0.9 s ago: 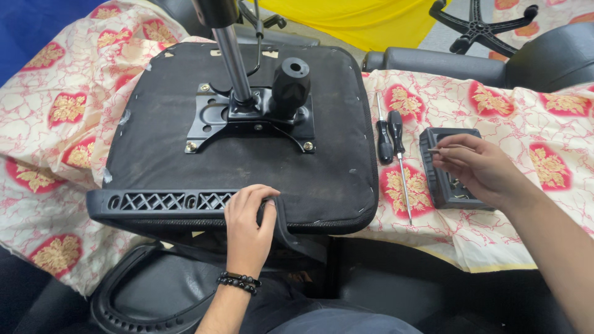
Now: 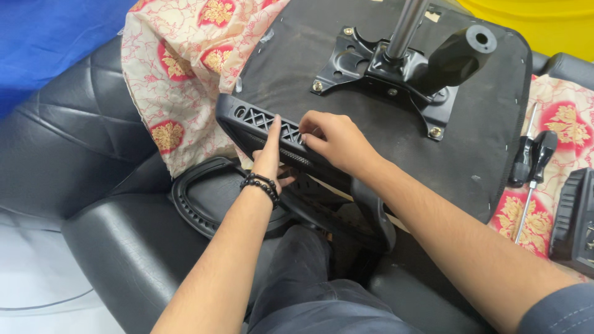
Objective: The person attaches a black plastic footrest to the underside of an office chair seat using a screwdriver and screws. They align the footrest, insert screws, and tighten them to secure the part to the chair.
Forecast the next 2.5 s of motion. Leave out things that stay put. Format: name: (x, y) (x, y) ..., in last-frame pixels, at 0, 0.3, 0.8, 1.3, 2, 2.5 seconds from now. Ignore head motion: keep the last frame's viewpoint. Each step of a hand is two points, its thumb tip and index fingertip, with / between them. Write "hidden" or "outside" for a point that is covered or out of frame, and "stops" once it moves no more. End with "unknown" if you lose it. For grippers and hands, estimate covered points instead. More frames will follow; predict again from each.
left hand: (277, 119)/(290, 144) (280, 120)/(278, 144) (277, 124)/(281, 145) (265, 121)/(283, 145) (270, 124)/(265, 156) (269, 124)/(264, 156)
right hand: (304, 139)/(302, 130) (303, 145)/(301, 137) (299, 145)/(304, 139) (299, 153)/(300, 147) (300, 151)/(306, 145) (302, 151)/(309, 147)

